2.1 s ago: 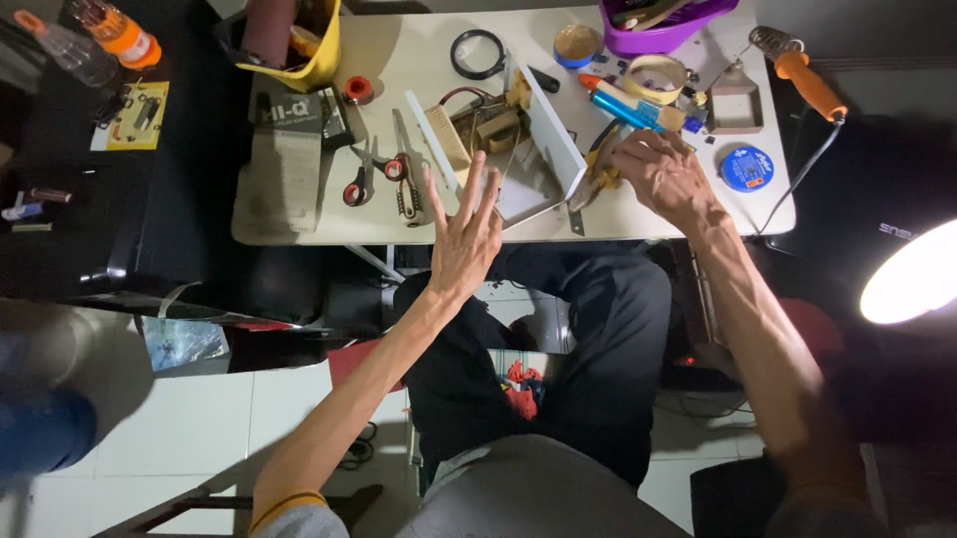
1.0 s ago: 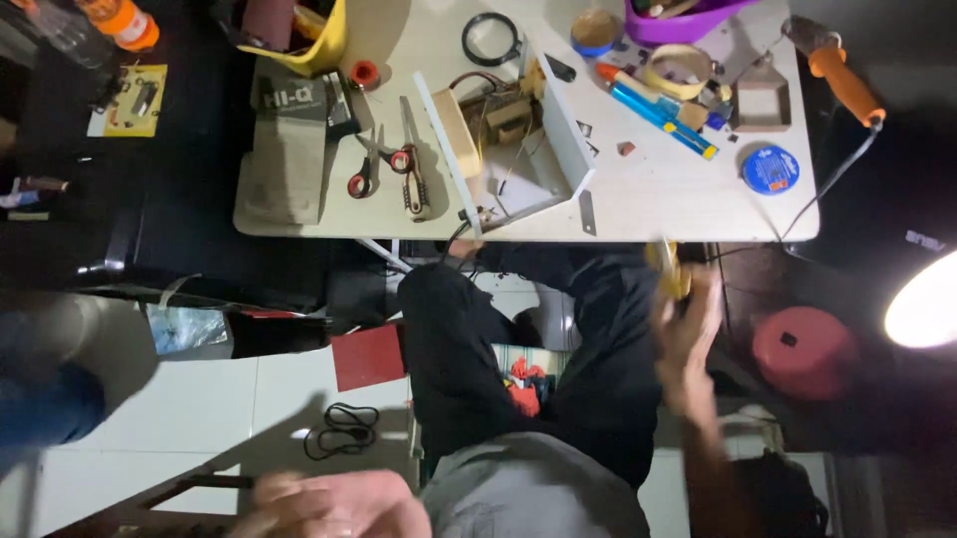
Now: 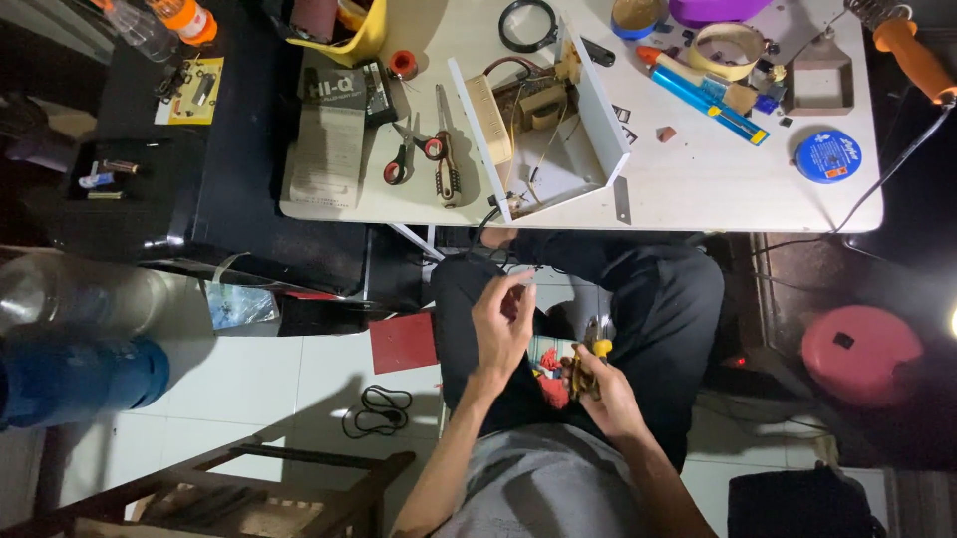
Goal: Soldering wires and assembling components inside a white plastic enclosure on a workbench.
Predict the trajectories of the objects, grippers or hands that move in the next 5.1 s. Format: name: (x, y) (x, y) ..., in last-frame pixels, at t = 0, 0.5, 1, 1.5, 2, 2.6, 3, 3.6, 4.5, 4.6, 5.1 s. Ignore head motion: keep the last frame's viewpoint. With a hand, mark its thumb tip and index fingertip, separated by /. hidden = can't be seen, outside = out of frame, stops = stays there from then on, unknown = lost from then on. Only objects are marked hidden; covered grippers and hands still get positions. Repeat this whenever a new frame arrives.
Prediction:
yellow-handled pliers: (592, 353) (577, 246) (563, 234) (554, 232) (555, 231) (563, 239) (555, 232) (555, 230) (562, 232) (570, 234) (582, 226)
left hand: (531, 288)/(534, 275) (537, 244)/(520, 191) (533, 240)/(521, 193) (531, 238)/(523, 188) (526, 236)/(522, 200) (523, 226)/(524, 191) (506, 231)/(524, 197) (518, 231)/(529, 213) (517, 215)/(523, 202) (517, 236)/(519, 224) (533, 229)/(516, 187)
right hand: (580, 349)/(574, 354) (573, 275)/(588, 277) (559, 259)/(580, 263) (551, 260)/(572, 270) (552, 256)/(565, 264) (565, 259)/(573, 264) (556, 258)/(566, 259) (545, 245)/(566, 262) (548, 244)/(561, 264) (554, 248)/(569, 268) (570, 243)/(590, 256)

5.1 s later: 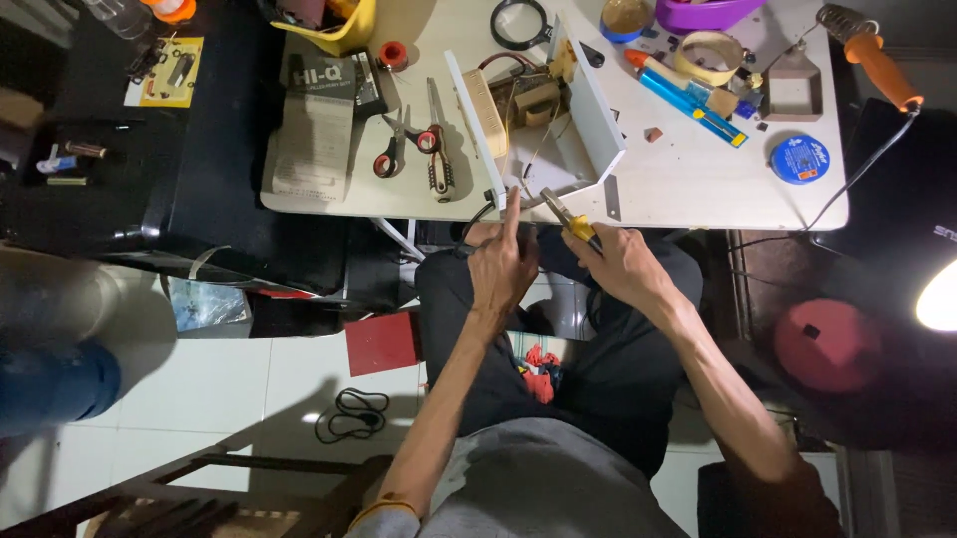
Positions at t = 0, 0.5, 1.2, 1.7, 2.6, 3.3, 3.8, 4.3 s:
yellow-handled pliers: (576, 226) (558, 224) (616, 233) (688, 175) stops
left hand: (528, 228)/(513, 186) (526, 228)/(515, 187) (517, 230)/(515, 191) (534, 237)/(537, 218) (525, 218)/(520, 206) (517, 213)/(517, 198) (513, 211)/(517, 203) (507, 213)/(511, 198)
right hand: (564, 242)/(583, 255) (547, 237)/(561, 255) (603, 250)/(618, 261) (678, 190)/(713, 147) (541, 179)/(537, 179) (551, 207)/(546, 220) (539, 197)/(540, 205) (538, 187)/(548, 193)

